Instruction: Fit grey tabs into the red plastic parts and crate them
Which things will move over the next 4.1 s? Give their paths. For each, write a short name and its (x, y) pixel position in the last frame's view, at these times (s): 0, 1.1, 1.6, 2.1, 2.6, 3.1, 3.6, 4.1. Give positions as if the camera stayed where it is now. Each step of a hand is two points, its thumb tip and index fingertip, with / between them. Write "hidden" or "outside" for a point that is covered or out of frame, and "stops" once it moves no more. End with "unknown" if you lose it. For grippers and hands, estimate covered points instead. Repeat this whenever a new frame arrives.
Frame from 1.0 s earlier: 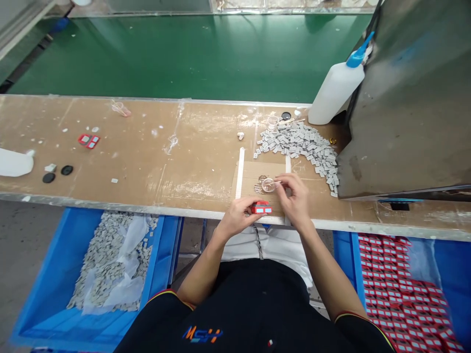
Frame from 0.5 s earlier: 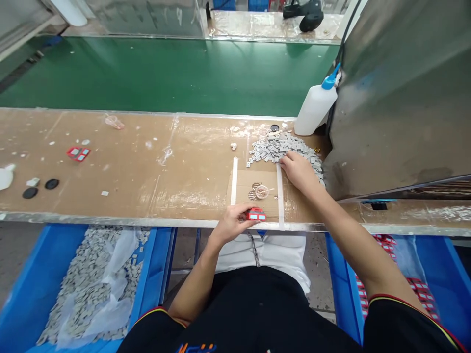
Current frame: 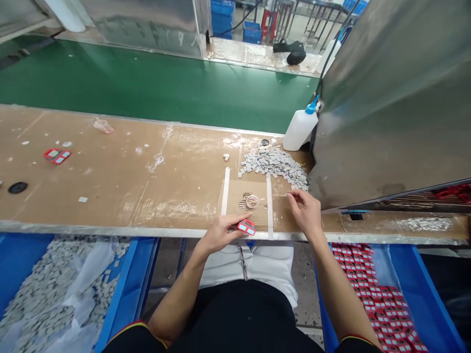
red plastic part with grey tabs: (247, 227) (244, 232) (248, 232) (253, 236) (260, 230) (266, 246) (300, 298) (301, 288)
left hand: (245, 232)/(252, 214) (246, 235)/(248, 229) (246, 235)/(249, 227) (251, 241)/(251, 242) (259, 240)/(259, 223) (268, 255)/(273, 246) (297, 302)/(310, 303) (303, 295)/(314, 286)
right hand: (289, 193)/(286, 196) (250, 228)/(249, 236) (251, 238)/(250, 224) (255, 246)/(251, 235) (264, 238)/(264, 227) (272, 251)/(274, 259) (306, 307)/(307, 317) (311, 294)/(312, 298)

